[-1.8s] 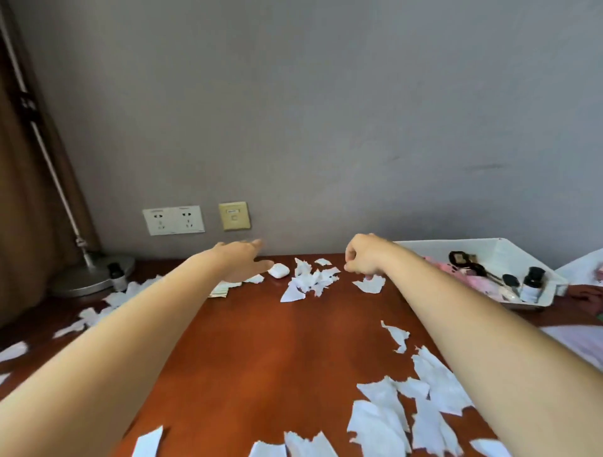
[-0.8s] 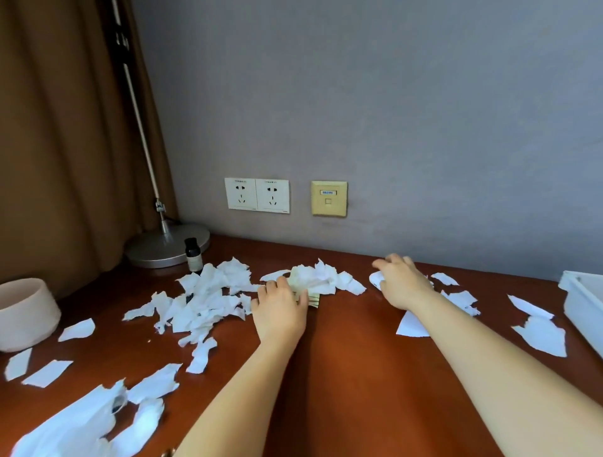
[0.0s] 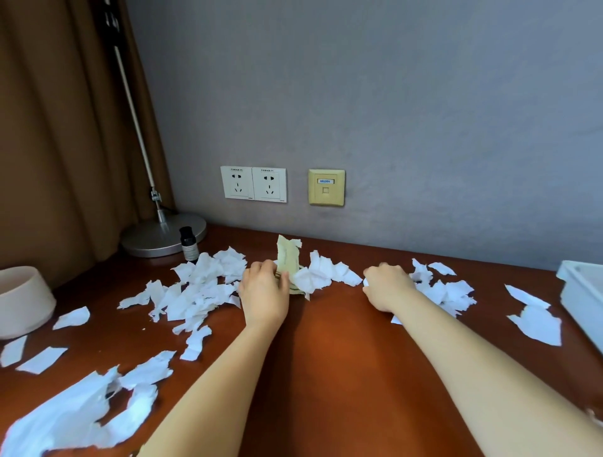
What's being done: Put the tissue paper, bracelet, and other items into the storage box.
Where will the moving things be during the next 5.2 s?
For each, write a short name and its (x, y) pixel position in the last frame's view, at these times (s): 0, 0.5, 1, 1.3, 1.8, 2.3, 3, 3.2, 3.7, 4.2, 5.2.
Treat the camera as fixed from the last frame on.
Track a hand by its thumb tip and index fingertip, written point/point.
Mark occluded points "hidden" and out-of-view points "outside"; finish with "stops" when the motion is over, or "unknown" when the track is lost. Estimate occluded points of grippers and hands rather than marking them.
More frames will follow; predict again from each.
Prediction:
beige tissue packet: (287, 258) (288, 268) (420, 246) (590, 272) outside outside hidden hidden hidden outside outside
small white rounded case: (367, 282) (387, 294) (530, 303) outside outside outside outside stops
left hand: (281, 268)/(273, 270) (275, 247)/(267, 253) (412, 242)/(396, 239) (582, 270)/(565, 265) outside outside outside outside (534, 291)/(497, 265) (262, 336)/(255, 300) (62, 401)/(72, 353)
right hand: (368, 283)/(371, 276) (372, 284)/(372, 271) (503, 275)/(510, 292) outside outside outside outside outside outside/(593, 284) (362, 301)/(355, 302) (190, 404)/(195, 405)

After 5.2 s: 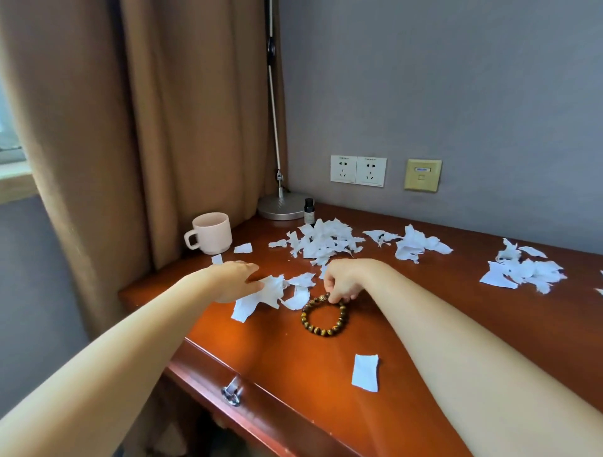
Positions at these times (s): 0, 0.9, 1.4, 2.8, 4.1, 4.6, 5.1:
brown beaded bracelet: (324, 316) (372, 230) (375, 225) outside outside stops
small dark bottle with white label: (309, 212) (310, 212) (312, 210) outside outside outside outside
left hand: (265, 282)/(260, 262) (315, 214)/(308, 197) (316, 199)/(309, 198) outside outside outside outside
right hand: (336, 298)/(342, 296) (371, 209)/(374, 212) (373, 206)/(380, 208) outside outside outside outside

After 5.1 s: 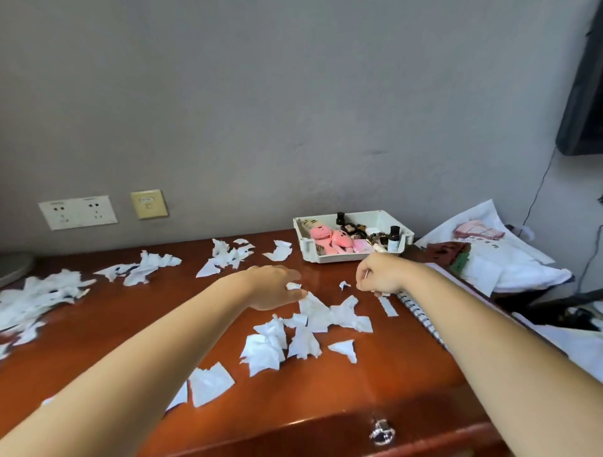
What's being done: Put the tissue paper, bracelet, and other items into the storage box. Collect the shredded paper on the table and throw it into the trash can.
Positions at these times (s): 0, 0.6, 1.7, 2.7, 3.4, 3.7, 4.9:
handful of torn white paper: (210, 384) (221, 379) (254, 331) (240, 289) (326, 307) (440, 371) outside
handful of torn white paper: (265, 347) (265, 347) (298, 317) (289, 277) (371, 286) (474, 342) outside
left hand: (308, 292)/(302, 274) (243, 366)/(216, 332) (255, 325)/(253, 322) (237, 284)/(237, 278) (323, 303)/(323, 291) (438, 366)/(432, 347) outside
right hand: (359, 285)/(360, 290) (311, 341)/(322, 313) (281, 337)/(286, 324) (294, 271)/(296, 284) (381, 288)/(382, 297) (486, 353)/(492, 372) outside

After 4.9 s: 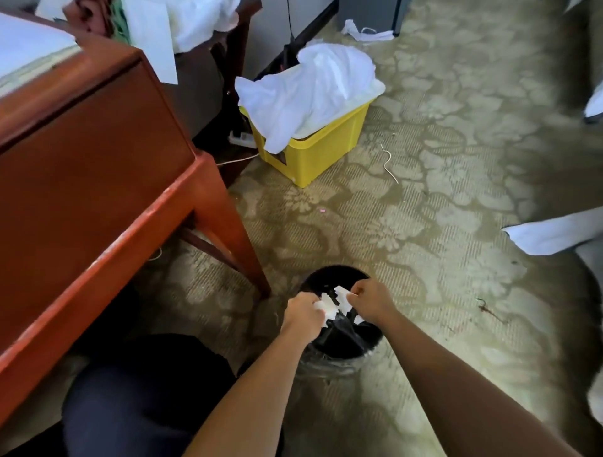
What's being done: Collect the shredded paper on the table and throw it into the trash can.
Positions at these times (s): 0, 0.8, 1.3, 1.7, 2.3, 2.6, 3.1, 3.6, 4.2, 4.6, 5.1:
handful of torn white paper: (326, 308) (320, 337) (320, 337) hidden hidden hidden hidden hidden hidden hidden hidden
left hand: (312, 307)/(321, 315) (287, 281)/(278, 285) (25, 295)/(69, 281) unknown
right hand: (352, 297)/(358, 306) (307, 260)/(315, 271) (59, 183)/(81, 204) outside outside outside outside outside outside outside outside

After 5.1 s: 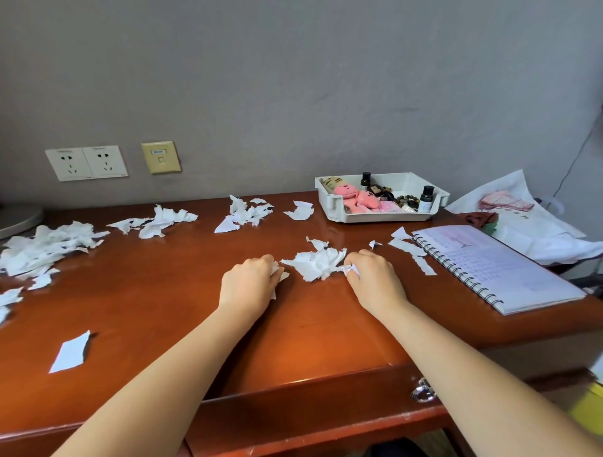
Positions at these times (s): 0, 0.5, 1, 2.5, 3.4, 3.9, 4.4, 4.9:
handful of flat white paper scraps: (278, 275) (322, 262) (551, 342) outside hidden hidden hidden hidden
small bunch of white paper scraps: (351, 269) (390, 255) (602, 352) outside hidden hidden hidden hidden
crumpled white paper scraps: (316, 262) (316, 262) (316, 262) (316, 262) (316, 262) (316, 262) (328, 261) (332, 247)
crumpled white paper strips: (409, 249) (409, 249) (409, 249) (409, 249) (409, 249) (409, 249) (373, 254) (368, 250)
left hand: (280, 261)/(267, 266) (331, 224)/(313, 249) (554, 311)/(535, 330) outside (556, 389)/(532, 358) (336, 296)/(329, 264) (338, 264)/(315, 230) (334, 251)/(335, 229)
right hand: (354, 263)/(349, 265) (386, 246)/(382, 251) (578, 334)/(587, 348) outside (542, 341)/(538, 348) (398, 283)/(406, 262) (356, 271)/(366, 238) (356, 247)/(365, 231)

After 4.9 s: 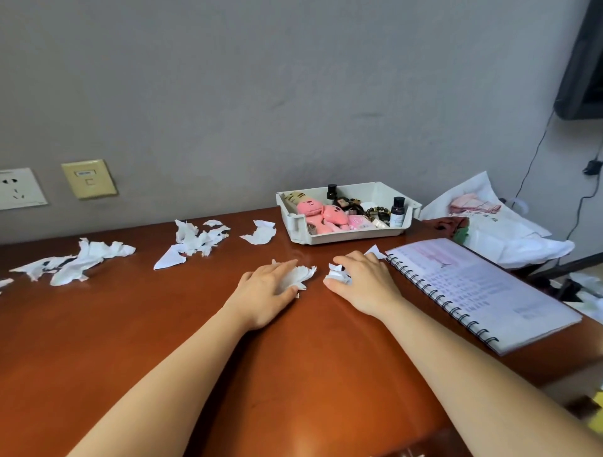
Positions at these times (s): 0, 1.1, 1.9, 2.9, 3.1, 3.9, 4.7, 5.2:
crumpled white paper scraps: (296, 277) (288, 265) (283, 259) outside outside outside outside outside
crumpled white paper strips: (338, 274) (342, 273) (349, 272) outside outside outside outside outside
left hand: (297, 283)/(298, 255) (293, 269)/(289, 254) (288, 260)/(278, 270) (602, 348)/(594, 371) outside outside outside outside
right hand: (324, 276)/(333, 255) (343, 274)/(336, 270) (355, 276)/(357, 280) (598, 355)/outside outside outside outside outside

